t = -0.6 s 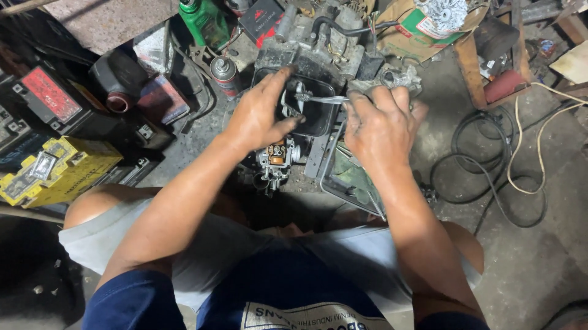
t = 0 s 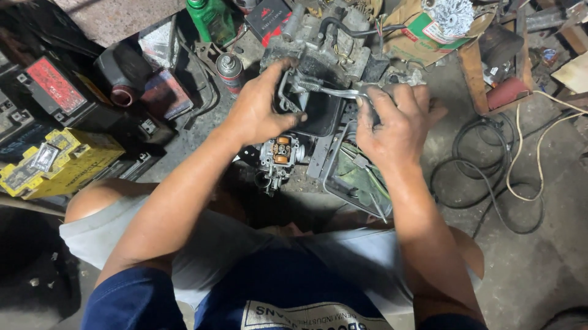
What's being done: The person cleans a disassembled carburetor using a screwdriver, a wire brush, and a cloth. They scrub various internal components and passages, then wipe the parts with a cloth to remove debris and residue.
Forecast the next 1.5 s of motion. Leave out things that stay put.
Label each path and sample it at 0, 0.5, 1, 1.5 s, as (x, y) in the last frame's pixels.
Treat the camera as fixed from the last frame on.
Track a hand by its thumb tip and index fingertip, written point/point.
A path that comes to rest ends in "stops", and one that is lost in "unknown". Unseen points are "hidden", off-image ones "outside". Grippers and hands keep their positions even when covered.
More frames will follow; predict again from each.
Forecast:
left hand: (297, 121)/(292, 63) (290, 118)/(291, 61) (292, 121)/(299, 66) (300, 124)/(304, 68)
right hand: (362, 101)/(367, 90) (354, 110)/(357, 100) (357, 109)/(357, 94) (357, 107)/(362, 101)

